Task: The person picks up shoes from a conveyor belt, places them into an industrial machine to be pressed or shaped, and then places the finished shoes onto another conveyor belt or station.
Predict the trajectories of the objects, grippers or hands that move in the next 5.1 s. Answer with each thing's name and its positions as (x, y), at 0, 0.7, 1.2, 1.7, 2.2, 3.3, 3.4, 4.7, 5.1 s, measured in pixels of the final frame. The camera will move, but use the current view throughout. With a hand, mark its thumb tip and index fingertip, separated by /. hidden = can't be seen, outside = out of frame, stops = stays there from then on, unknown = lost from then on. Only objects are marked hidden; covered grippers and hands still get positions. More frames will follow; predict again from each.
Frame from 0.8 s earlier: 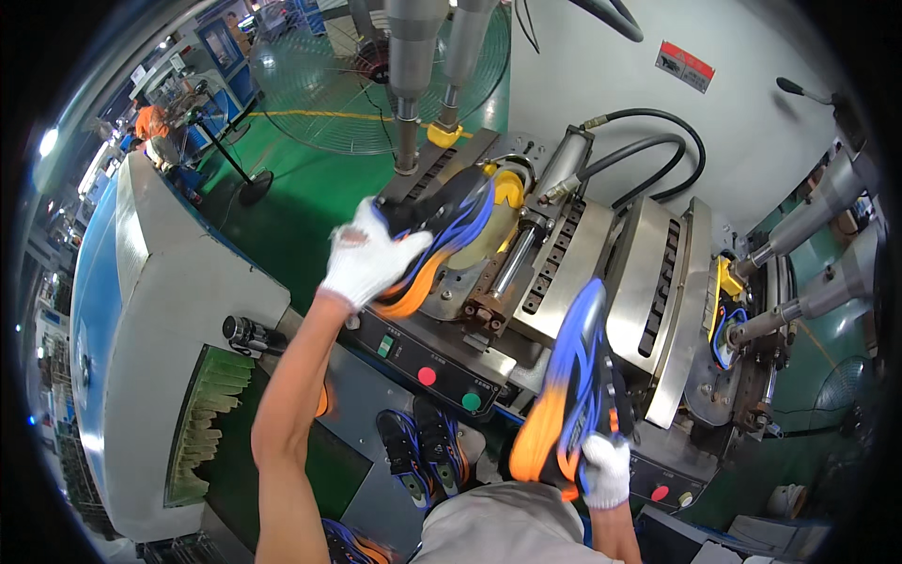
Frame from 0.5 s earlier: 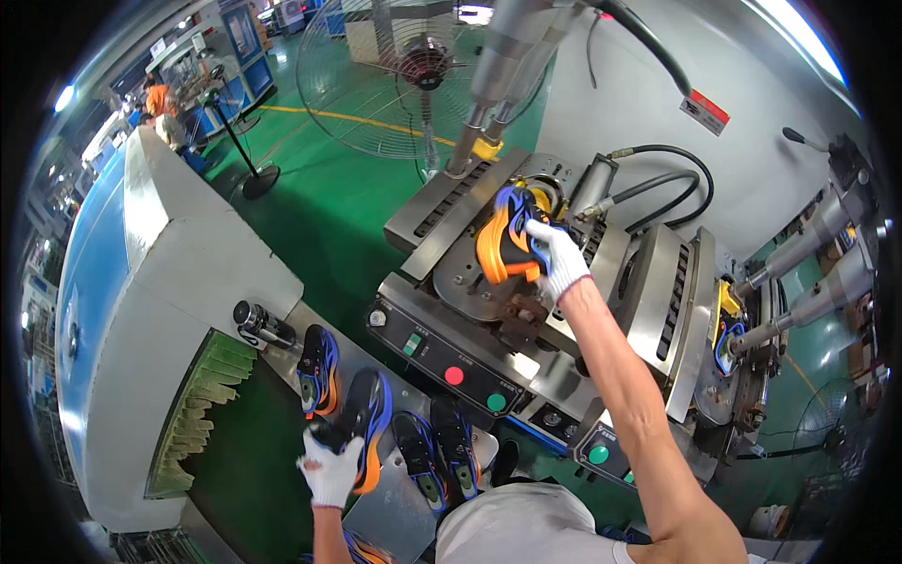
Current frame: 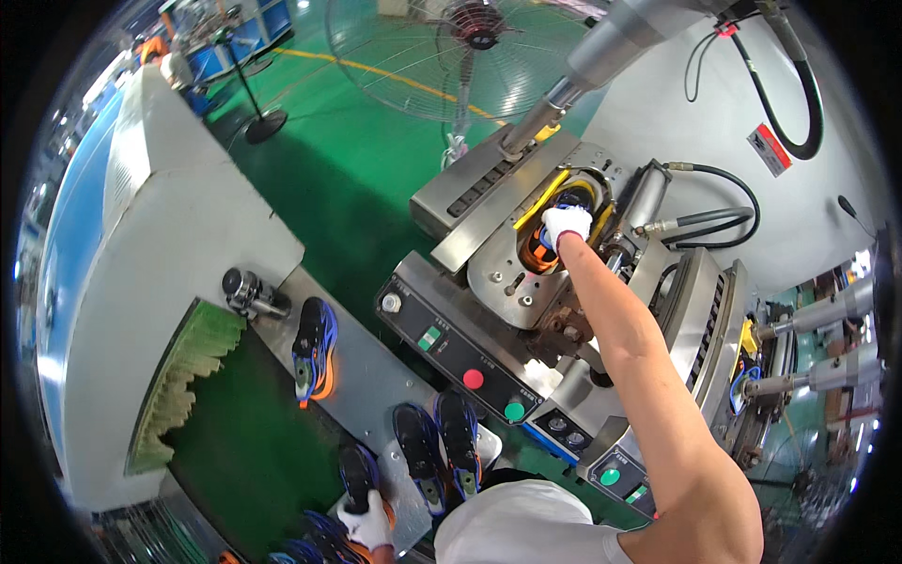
black and blue sneaker with orange heel: (362, 486) (356, 471) (365, 455) (452, 516) outside hidden hidden hidden outside
black and blue sneaker with orange heel: (555, 233) (515, 257) stops
black and blue sneaker with orange heel: (420, 455) (420, 455) (414, 446) (493, 550) outside hidden hidden hidden outside
black and blue sneaker with orange heel: hidden hidden hidden hidden hidden hidden hidden (191, 504) (247, 535)
left hand: (367, 498)/(343, 506) (374, 467)/(358, 453) (376, 479)/(352, 466) (434, 544)/(417, 511) outside (214, 513)/(207, 504) (222, 517)/(216, 506) (194, 505)/(186, 498) (249, 532)/(245, 525)
right hand: (535, 222)/(543, 223) (502, 417)/(507, 369) (414, 464)/(443, 445) outside/(513, 554) outside outside/(537, 552) outside/(538, 551) (488, 560)/(500, 545) outside/(316, 546)

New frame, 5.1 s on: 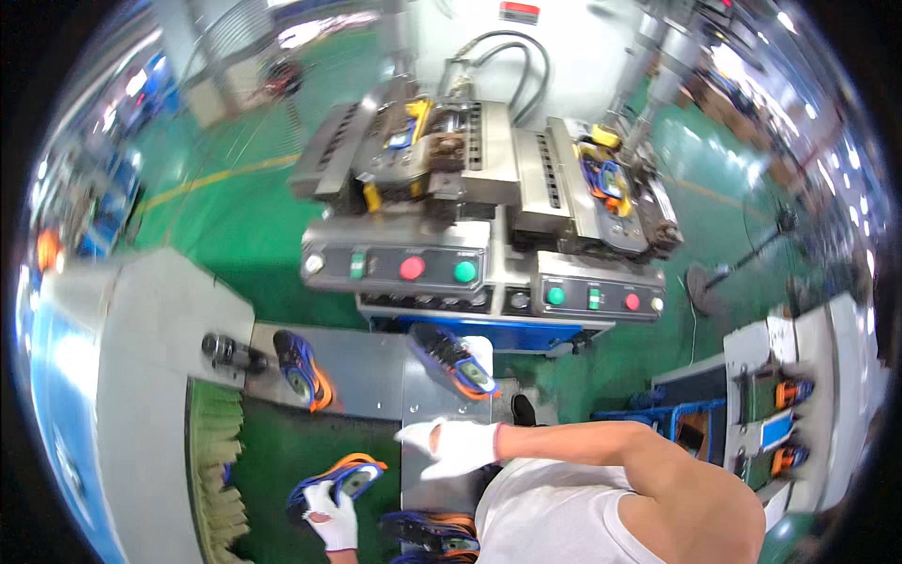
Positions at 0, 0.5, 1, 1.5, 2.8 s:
black and blue sneaker with orange heel: (337, 485) (633, 300) (680, 331) (664, 194) (584, 196)
black and blue sneaker with orange heel: (606, 180) (606, 180) (586, 191) (576, 233) (450, 383)
left hand: (340, 494)/(332, 486) (635, 241)/(633, 207) (598, 190)/(583, 184) (579, 240)/(561, 220) (268, 473)/(251, 468)
right hand: (428, 472)/(401, 434) (615, 328)/(613, 320) (679, 376)/(677, 369) (654, 217)/(650, 213) (531, 335)/(530, 295)

